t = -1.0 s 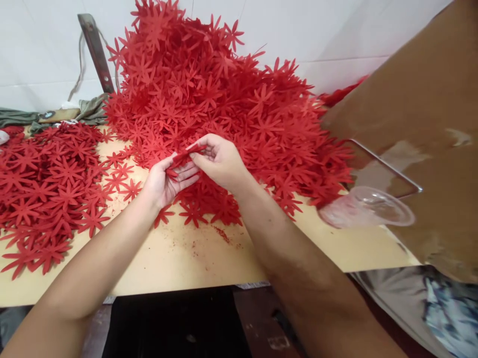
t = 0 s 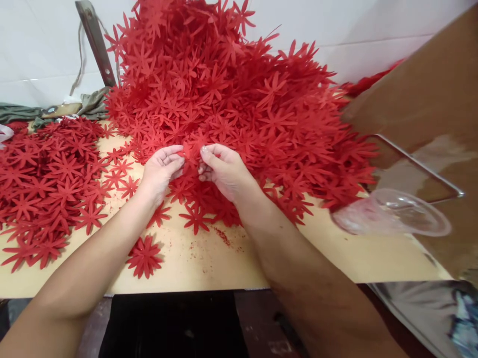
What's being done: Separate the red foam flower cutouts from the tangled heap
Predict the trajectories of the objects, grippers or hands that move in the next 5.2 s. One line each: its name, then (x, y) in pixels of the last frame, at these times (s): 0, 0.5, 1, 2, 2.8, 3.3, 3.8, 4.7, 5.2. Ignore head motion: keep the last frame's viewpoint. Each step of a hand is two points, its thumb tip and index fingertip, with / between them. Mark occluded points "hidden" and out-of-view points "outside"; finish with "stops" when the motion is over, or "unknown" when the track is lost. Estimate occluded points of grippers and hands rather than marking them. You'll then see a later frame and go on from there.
stack of red foam flower cutouts: (145, 257) (145, 257) (145, 257) (145, 257) (145, 257) (145, 257) (145, 257) (157, 233) (178, 174)
red foam flower cutout: (193, 155) (193, 153) (194, 150) (204, 153) (201, 152) (208, 147) (215, 148) hidden hidden
left hand: (184, 160)/(180, 149) (189, 159)/(185, 149) (190, 156)/(188, 160) (178, 148)/(171, 137) (190, 152)/(182, 158) (181, 156)/(180, 149) (167, 157)/(169, 141) (162, 223)/(165, 220) (178, 160)/(173, 173)
right hand: (195, 149)/(202, 156) (190, 158)/(194, 160) (189, 158)/(191, 157) (197, 151)/(208, 169) (212, 136)/(224, 161) (214, 138)/(216, 163) (214, 140)/(215, 153) (189, 167)/(185, 170) (171, 180)/(176, 174)

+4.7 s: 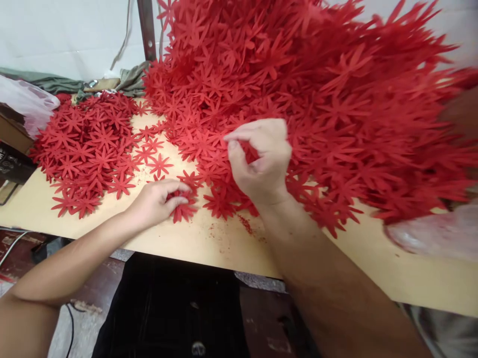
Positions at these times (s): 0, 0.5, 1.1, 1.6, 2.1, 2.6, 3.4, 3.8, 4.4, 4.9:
stack of red foam flower cutouts: (181, 204) (213, 150) (208, 145) (206, 152) (211, 149) (209, 145) (215, 138) (212, 144) (196, 134) (208, 142)
left hand: (188, 196)/(189, 195) (215, 137)/(207, 149) (211, 146)/(210, 149) (223, 146)/(211, 153) (214, 151)/(211, 157) (219, 144)/(204, 159) (211, 144)/(207, 131) (218, 135)/(218, 141) (205, 126)/(195, 141) (223, 137)/(212, 149)
right hand: (228, 142)/(221, 146) (206, 154)/(209, 151) (235, 133)/(232, 136) (245, 127)/(258, 114) (236, 130)/(239, 140) (244, 125)/(246, 151) (234, 129)/(246, 154) (228, 135)/(216, 152) (250, 118)/(257, 153) (222, 142)/(226, 122)

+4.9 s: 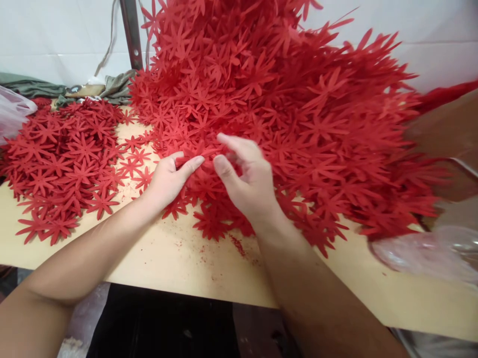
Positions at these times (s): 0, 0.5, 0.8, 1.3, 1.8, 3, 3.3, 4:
stack of red foam flower cutouts: (196, 162) (211, 165) (204, 160) (209, 156) (201, 154) (202, 171) (195, 159) (206, 166)
left hand: (211, 157)/(201, 168) (213, 167)/(209, 168) (204, 159)/(199, 166) (203, 157)/(202, 150) (205, 154)/(193, 162) (219, 165)/(198, 171) (209, 163)/(192, 157) (221, 170)/(210, 171)
right hand: (210, 162)/(214, 140) (223, 151)/(225, 155) (240, 137)/(240, 162) (210, 157)/(220, 172) (202, 166)/(213, 173) (240, 145)/(248, 148) (233, 146)/(238, 148) (208, 164)/(216, 169)

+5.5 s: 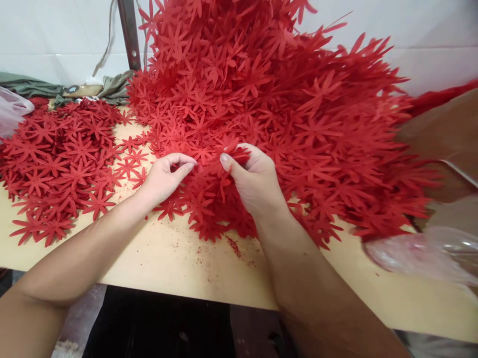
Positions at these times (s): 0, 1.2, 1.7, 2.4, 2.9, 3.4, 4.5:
red foam flower cutout: (233, 155) (205, 163) (205, 162) (231, 153) (221, 154) (213, 162) (228, 149)
left hand: (193, 165)/(194, 167) (199, 162)/(201, 167) (206, 157)/(189, 173) (196, 160)/(192, 162) (192, 152)/(177, 166) (209, 161)/(202, 169) (206, 153)/(202, 153)
right hand: (215, 157)/(223, 157) (211, 160)/(201, 160) (201, 162)/(206, 171) (234, 140)/(236, 160) (221, 151)/(219, 162) (211, 158)/(212, 164) (226, 152)/(231, 153)

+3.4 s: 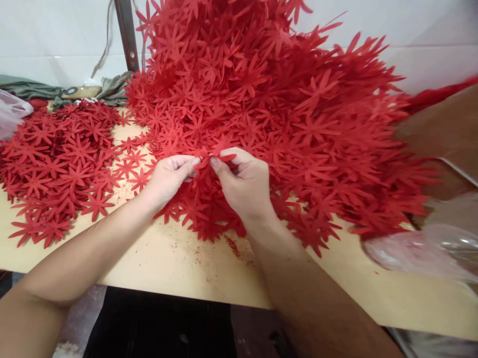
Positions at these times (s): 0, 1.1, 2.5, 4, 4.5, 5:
red foam flower cutout: (211, 162) (225, 149) (231, 145) (216, 148) (224, 150) (261, 132)
left hand: (206, 161)/(200, 170) (203, 153)/(199, 153) (176, 120)/(177, 129) (215, 145)/(197, 162) (206, 148)/(198, 146) (190, 141)/(185, 127)
right hand: (208, 158)/(209, 164) (224, 152)/(228, 153) (228, 146)/(234, 156) (209, 158)/(214, 156) (226, 148)/(230, 151) (254, 135)/(259, 144)

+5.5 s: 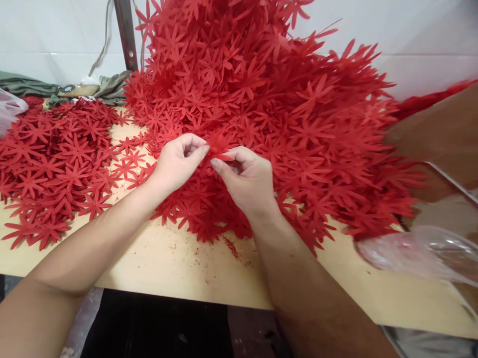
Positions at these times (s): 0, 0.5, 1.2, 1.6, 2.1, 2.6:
red foam flower cutout: (215, 151) (246, 150) (213, 147) (214, 145) (228, 148) (126, 153)
left hand: (206, 146)/(202, 149) (162, 118)/(163, 124) (206, 149)/(199, 156) (206, 150)/(199, 154) (226, 152)/(220, 147) (132, 150)/(126, 146)
right hand: (212, 161)/(217, 162) (240, 144)/(248, 151) (211, 158)/(216, 156) (220, 152)/(222, 152) (242, 148)/(240, 142) (253, 147)/(244, 140)

